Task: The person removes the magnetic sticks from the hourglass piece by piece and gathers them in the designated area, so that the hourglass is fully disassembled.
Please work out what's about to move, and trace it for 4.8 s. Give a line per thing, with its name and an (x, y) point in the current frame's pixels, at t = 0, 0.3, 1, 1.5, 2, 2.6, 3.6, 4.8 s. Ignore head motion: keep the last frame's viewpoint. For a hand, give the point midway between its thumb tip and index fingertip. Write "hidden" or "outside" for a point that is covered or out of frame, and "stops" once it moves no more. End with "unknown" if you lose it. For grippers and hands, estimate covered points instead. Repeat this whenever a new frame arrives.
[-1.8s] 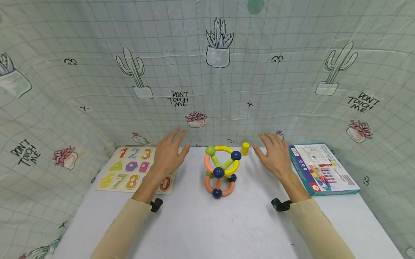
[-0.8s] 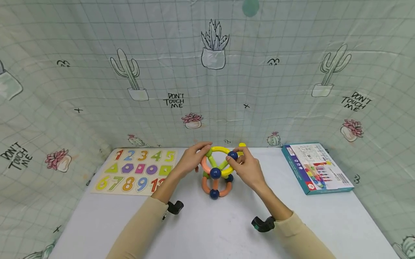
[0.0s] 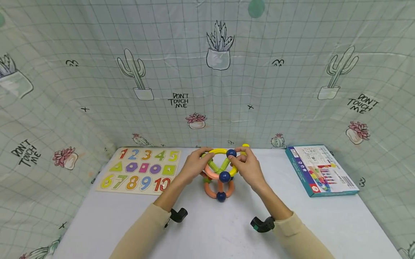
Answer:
yellow curved magnetic stick: (233, 171) (233, 171) (233, 171) (236, 167) (237, 167) (240, 168) (255, 187) (256, 190)
right hand: (233, 153) (233, 153) (231, 153) (233, 152) (235, 153) (237, 154) (249, 180) (238, 154)

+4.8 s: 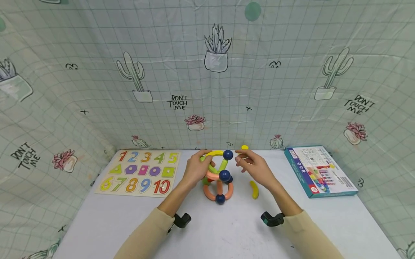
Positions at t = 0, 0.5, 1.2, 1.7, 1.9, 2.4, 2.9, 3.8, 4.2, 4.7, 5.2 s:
dark blue magnetic ball: (228, 155) (228, 155) (228, 155) (228, 155) (228, 155) (229, 157) (230, 158) (233, 157) (233, 157) (248, 164) (249, 170)
right hand: (236, 155) (227, 155) (227, 155) (227, 156) (227, 156) (228, 157) (228, 158) (232, 157) (231, 157) (246, 162) (250, 169)

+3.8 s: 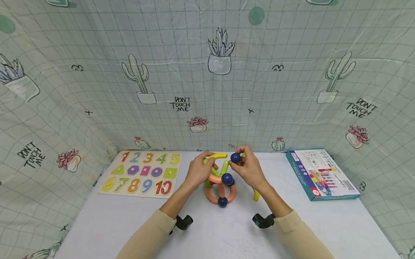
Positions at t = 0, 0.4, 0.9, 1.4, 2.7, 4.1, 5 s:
dark blue magnetic ball: (235, 158) (235, 158) (250, 165) (251, 172) stops
yellow curved magnetic stick: (219, 155) (218, 155) (219, 156) (219, 155) (219, 157) (222, 161) (240, 159)
green straight magnetic stick: (225, 168) (225, 168) (225, 167) (225, 167) (225, 169) (228, 176) (228, 175)
left hand: (216, 155) (216, 155) (216, 156) (216, 156) (217, 157) (217, 164) (216, 164)
right hand: (234, 158) (233, 158) (248, 164) (252, 171) (253, 162) (226, 159) (244, 160)

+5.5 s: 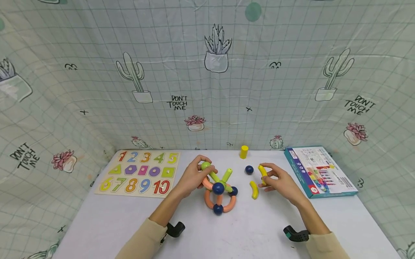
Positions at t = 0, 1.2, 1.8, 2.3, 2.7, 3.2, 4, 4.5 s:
yellow curved magnetic stick: (264, 174) (262, 192) (258, 190) stops
green straight magnetic stick: (227, 175) (226, 176) (226, 176) (226, 176) (227, 176) (225, 175) (231, 173) (245, 179)
right hand: (262, 170) (260, 185) (257, 183) (254, 177) (232, 174) (225, 174) (233, 171) (246, 174)

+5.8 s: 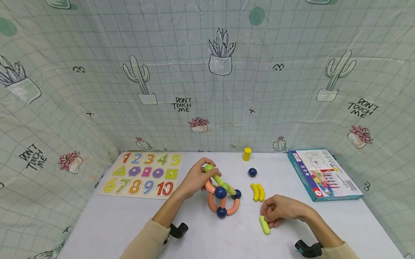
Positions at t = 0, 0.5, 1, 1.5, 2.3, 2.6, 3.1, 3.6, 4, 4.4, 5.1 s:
green magnetic ball: (209, 169) (209, 169) (209, 169) (208, 169) (210, 171) (213, 170) (217, 167) (219, 165) (219, 165) (219, 164) (227, 159)
right hand: (264, 215) (267, 216) (249, 190) (215, 168) (210, 172) (212, 172) (217, 168) (218, 166) (219, 166) (219, 164) (227, 160)

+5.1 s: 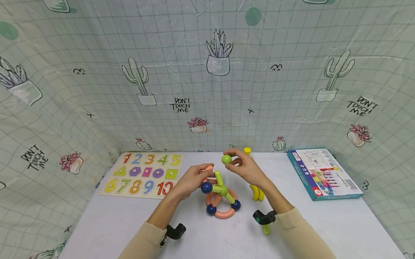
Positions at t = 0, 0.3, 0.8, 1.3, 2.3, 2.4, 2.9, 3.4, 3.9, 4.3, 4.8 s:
green magnetic ball: (226, 159) (235, 159) (243, 168) (242, 171) (242, 171) (242, 171) hidden hidden hidden hidden (242, 171)
green straight magnetic stick: (219, 178) (219, 179) (219, 179) (219, 178) (219, 178) (219, 178) (219, 178) (219, 177) (222, 174) (227, 173) (251, 184)
right hand: (226, 159) (234, 159) (244, 167) (243, 169) (245, 169) (245, 169) (229, 167) (218, 177) (222, 173) (227, 170) (251, 179)

